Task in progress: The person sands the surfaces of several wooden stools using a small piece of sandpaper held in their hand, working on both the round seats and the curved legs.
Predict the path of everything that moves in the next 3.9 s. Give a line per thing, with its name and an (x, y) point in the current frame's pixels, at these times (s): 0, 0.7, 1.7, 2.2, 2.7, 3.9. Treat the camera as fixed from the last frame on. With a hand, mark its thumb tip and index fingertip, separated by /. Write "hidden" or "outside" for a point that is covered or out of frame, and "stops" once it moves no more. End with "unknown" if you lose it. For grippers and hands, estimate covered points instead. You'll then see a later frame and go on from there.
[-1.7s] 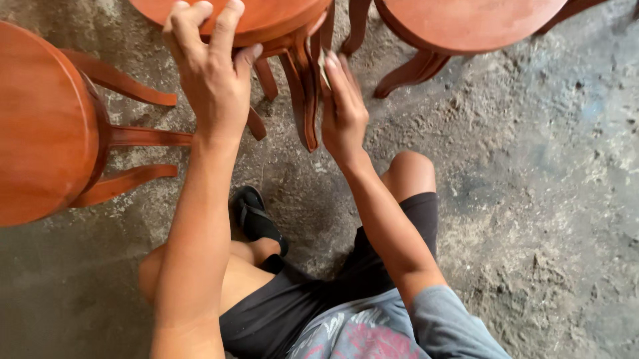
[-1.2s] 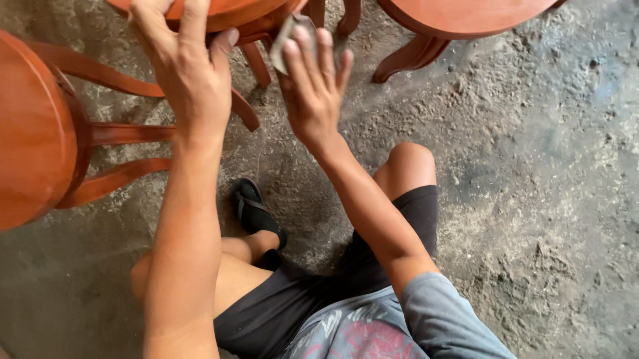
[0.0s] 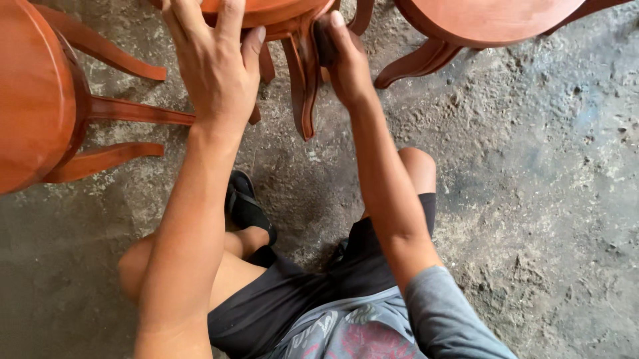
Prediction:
small piece of sandpaper: (324, 42) (331, 103) (324, 118) (288, 115) (348, 124) (417, 158)
round orange wooden stool: (262, 14) (266, 17) (331, 62) (233, 58) (165, 44) outside
left hand: (261, 25)/outside (259, 30)/outside (325, 106)/(346, 77) (309, 46)/(299, 37) outside outside
right hand: (340, 18)/(309, 13) (330, 109)/(331, 109) (324, 122)/(321, 112) (291, 115)/(287, 108) (350, 132)/(345, 120) (416, 168)/(426, 145)

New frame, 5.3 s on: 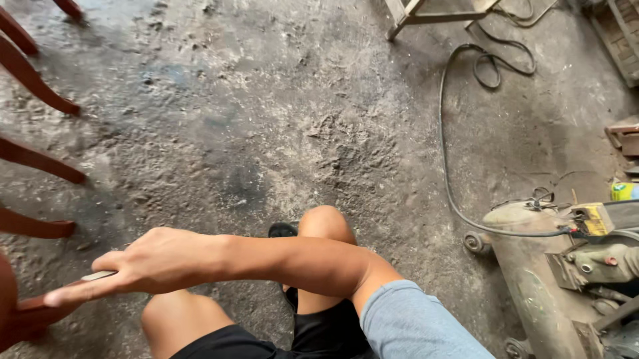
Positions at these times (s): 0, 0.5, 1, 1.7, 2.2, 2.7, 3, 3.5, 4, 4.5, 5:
small piece of sandpaper: (98, 276) (149, 202) (96, 216) (128, 252) (142, 314) (141, 269) (141, 239) (146, 249) hidden hidden hidden
round wooden stool with dark streak: (30, 165) outside outside outside (56, 260) (89, 253) (114, 244) (129, 233) (121, 237) (125, 236) (153, 225)
right hand: (124, 272)/(64, 293) (169, 236)/(138, 205) (91, 267)/(80, 215) (108, 298)/(123, 274) (149, 350)/(160, 326) (179, 235)/(150, 207) (155, 242)/(131, 226) (162, 247)/(149, 239) (165, 291)/(122, 262) (167, 311)/(132, 274) (153, 314)/(118, 275)

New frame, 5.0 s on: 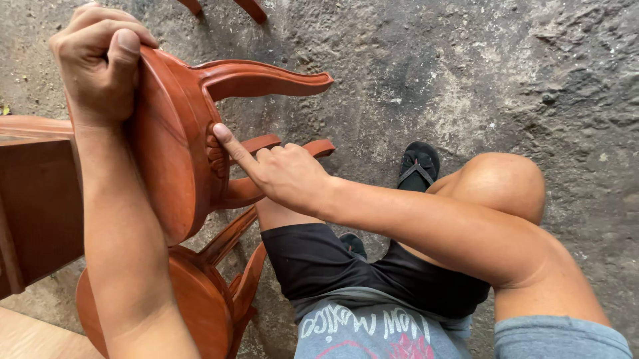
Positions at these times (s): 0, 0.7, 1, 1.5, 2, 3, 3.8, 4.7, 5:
small piece of sandpaper: hidden hidden hidden (244, 86) (218, 75) (239, 225) hidden (264, 74) (265, 12)
round wooden stool with dark streak: (160, 140) (168, 123) (166, 136) (176, 147) (173, 143) (163, 136) (130, 144) (142, 93) (151, 70)
left hand: (126, 45)/(148, 43) (132, 17)/(140, 14) (141, 42)/(150, 26) (157, 47)/(162, 39) (163, 52)/(172, 49) (113, 36)/(133, 30) (73, 12)/(92, 13) outside outside
right hand: (261, 164)/(226, 123) (270, 145)/(237, 101) (270, 128)/(229, 86) (255, 85)/(236, 45) (221, 105)/(198, 73) (253, 211)/(267, 207) (228, 83)/(187, 24) (261, 60)/(237, 16) (261, 4)/outside

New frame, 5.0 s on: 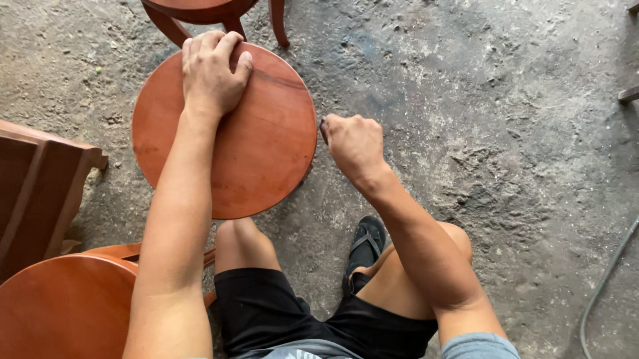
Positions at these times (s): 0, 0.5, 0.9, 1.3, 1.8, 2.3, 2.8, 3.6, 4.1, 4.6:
small piece of sandpaper: (324, 130) (332, 141) hidden hidden hidden hidden hidden hidden hidden hidden
round wooden stool with dark streak: (224, 130) (240, 128) (243, 125) (246, 125) (241, 125) (247, 127) (250, 126) stops
left hand: (249, 56)/(240, 40) (240, 43)/(219, 41) (212, 38)/(199, 56) (221, 42)/(213, 46) (219, 30)/(204, 46) (223, 36)/(208, 50) (226, 38)/(213, 50) (224, 34)/(210, 50) stops
right hand: (326, 125)/(332, 120) (336, 131)/(335, 135) (340, 131)/(339, 133) (340, 132)/(339, 134) (338, 128)/(337, 131) (338, 127)/(338, 128) (343, 127)/(342, 128) (342, 128)/(344, 126) stops

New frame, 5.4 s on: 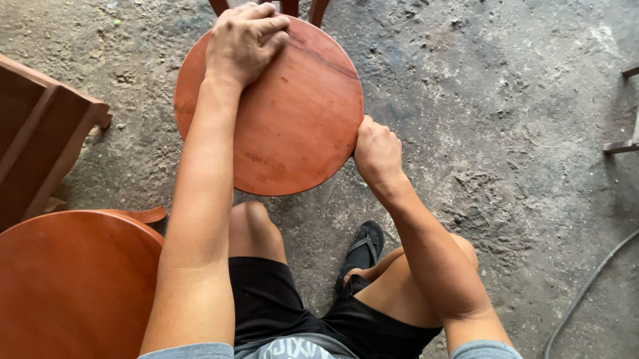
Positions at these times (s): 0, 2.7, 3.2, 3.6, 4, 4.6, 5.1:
small piece of sandpaper: hidden (396, 149) (397, 141) (394, 141) (406, 134) (318, 180) (380, 114)
round wooden stool with dark streak: (270, 104) (323, 124) (323, 133) (323, 130) (337, 132) (338, 124) (336, 122)
right hand: (363, 131)/(363, 130) (405, 132)/(394, 139) (403, 121)/(396, 129) (399, 122)/(396, 133) (409, 115)/(407, 123) (331, 194)/(322, 182) (372, 135)/(369, 116)

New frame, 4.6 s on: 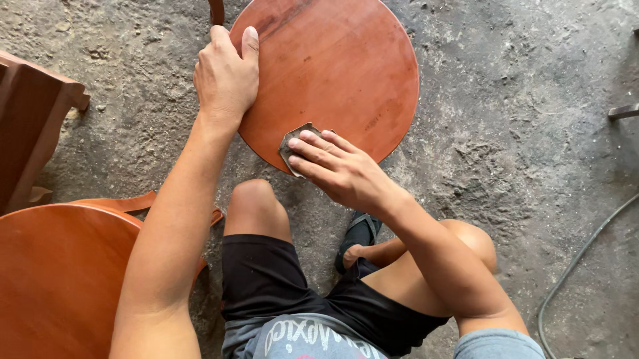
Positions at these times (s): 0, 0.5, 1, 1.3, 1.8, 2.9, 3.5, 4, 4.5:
small piece of sandpaper: (299, 149) (371, 69) (371, 65) (372, 63) (371, 62) (369, 55) (376, 56) (375, 54) (373, 51)
left hand: (251, 27)/(230, 42) (250, 35)/(232, 45) (253, 51)/(229, 56) (241, 57)/(217, 66) outside/(252, 2) outside/(253, 11) outside/(253, 1) outside outside
right hand: (314, 164)/(304, 151) (361, 95)/(358, 71) (363, 92)/(360, 67) (364, 86)/(362, 65) (364, 89)/(361, 64) (368, 78)/(369, 46) (371, 85)/(373, 53) (372, 83)/(371, 51) (366, 77)/(367, 40)

